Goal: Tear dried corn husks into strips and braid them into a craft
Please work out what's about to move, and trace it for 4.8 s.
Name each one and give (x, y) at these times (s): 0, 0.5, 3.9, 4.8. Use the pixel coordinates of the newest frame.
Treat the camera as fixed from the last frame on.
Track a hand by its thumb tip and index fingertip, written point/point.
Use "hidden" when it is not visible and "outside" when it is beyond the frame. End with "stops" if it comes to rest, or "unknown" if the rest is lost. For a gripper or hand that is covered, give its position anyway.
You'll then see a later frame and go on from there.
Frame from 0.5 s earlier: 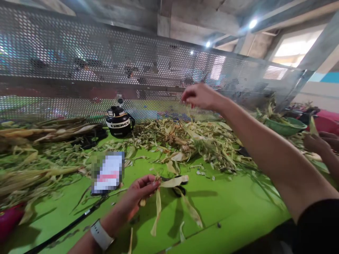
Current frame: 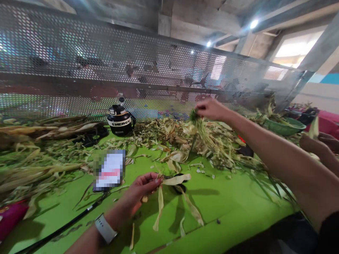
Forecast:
knotted pale corn husk braid: (163, 181) (157, 175) (154, 181) (154, 181)
bunch of thin green husk strips: (201, 131) (188, 48) (140, 100) (187, 124)
left hand: (162, 183)/(159, 181) (155, 177)/(152, 175) (132, 63)/(140, 78) (145, 129)/(144, 128)
right hand: (197, 116)/(195, 119) outside (200, 136)/(195, 130) (211, 109)/(214, 112)

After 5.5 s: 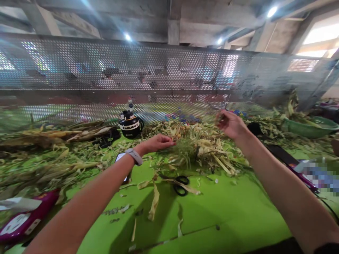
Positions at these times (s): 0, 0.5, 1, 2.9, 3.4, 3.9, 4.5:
bunch of thin green husk strips: (190, 141) (184, 139) (170, 144) (189, 128) (187, 130) (274, 131) (222, 77)
left hand: (176, 145)/(168, 149) (158, 132)/(153, 138) (166, 138)/(162, 142) (169, 127)/(168, 127) (160, 132)/(153, 140) (148, 133)/(141, 142) (202, 145)/(200, 139)
right hand: (220, 110)/(222, 114) (215, 123)/(219, 124) (174, 137)/(175, 144) (212, 114)/(208, 116) (200, 121)/(203, 124) (282, 108)/(282, 114) outside/(262, 24)

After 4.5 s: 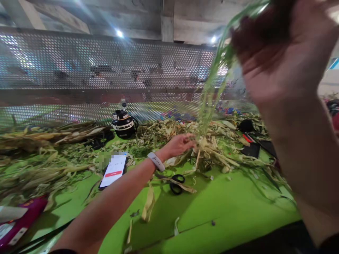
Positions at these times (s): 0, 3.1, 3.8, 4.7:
bunch of thin green husk strips: (215, 74) (190, 157) (148, 137) hidden
left hand: (197, 144)/(195, 137) (184, 158)/(183, 158) (140, 128)/(141, 126) (141, 175)/(141, 173)
right hand: outside/(252, 20) (213, 151)/(207, 149) (174, 166)/(172, 169) (173, 171)/(178, 174)

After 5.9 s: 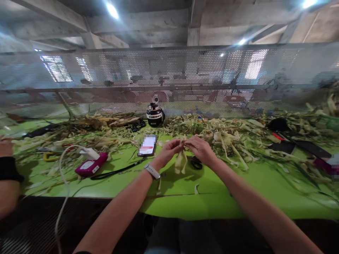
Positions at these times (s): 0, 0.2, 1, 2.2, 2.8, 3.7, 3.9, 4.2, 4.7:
left hand: (184, 145)/(185, 143) (183, 146)/(184, 146) (182, 146)/(179, 139) (178, 143)/(178, 140) (183, 146)/(181, 143) (183, 145)/(181, 146) (178, 141)/(174, 141) (180, 145)/(173, 144) (184, 149)/(176, 147)
right hand: (186, 145)/(182, 145) (186, 145)/(183, 143) (185, 148)/(186, 151) (189, 142)/(189, 144) (191, 141)/(191, 141) (187, 141)/(188, 143) (197, 137)/(191, 136) (197, 138)/(192, 139) (186, 147)/(195, 153)

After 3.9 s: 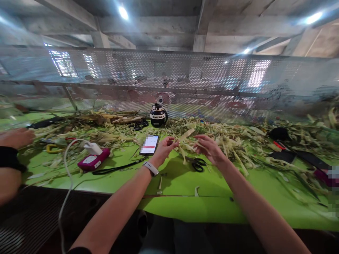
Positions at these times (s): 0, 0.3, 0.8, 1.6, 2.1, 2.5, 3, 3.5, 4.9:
knotted pale corn husk braid: (181, 145) (184, 145) (185, 150) (185, 149) (188, 158) (196, 171) (197, 169) (190, 153) (182, 148)
left hand: (181, 143)/(176, 142) (182, 146)/(175, 145) (186, 150)/(179, 148) (189, 153)/(184, 147) (191, 161)/(191, 158) (199, 174)/(198, 176) (200, 173)/(198, 177) (192, 152)/(190, 155) (184, 143)/(185, 144)
right hand: (200, 140)/(194, 139) (200, 140)/(194, 141) (189, 149)/(197, 156) (185, 149)/(189, 152) (185, 149)/(186, 152) (196, 137)/(198, 143) (203, 134)/(203, 137) (193, 143)/(198, 149) (180, 161)/(187, 166)

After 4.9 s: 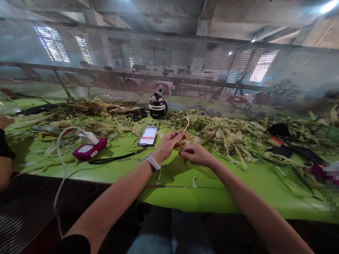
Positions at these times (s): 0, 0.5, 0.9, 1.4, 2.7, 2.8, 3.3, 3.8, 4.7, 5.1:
knotted pale corn husk braid: (183, 140) (185, 138) (186, 139) (190, 147) (192, 148) (191, 143) (184, 141) stops
left hand: (185, 135)/(185, 136) (186, 137)/(184, 134) (188, 139)/(187, 138) (196, 151)/(194, 154) (195, 148)/(197, 153) (190, 142)/(193, 145) (182, 134)/(183, 137) (180, 133)/(181, 136) stops
right hand: (180, 153)/(186, 159) (184, 145)/(188, 150) (193, 135)/(192, 140) (194, 133)/(193, 137) (194, 132)/(193, 137) (201, 128)/(199, 133) (188, 140)/(194, 145) (192, 144)/(190, 143) (189, 142)/(191, 149) (189, 142)/(191, 149)

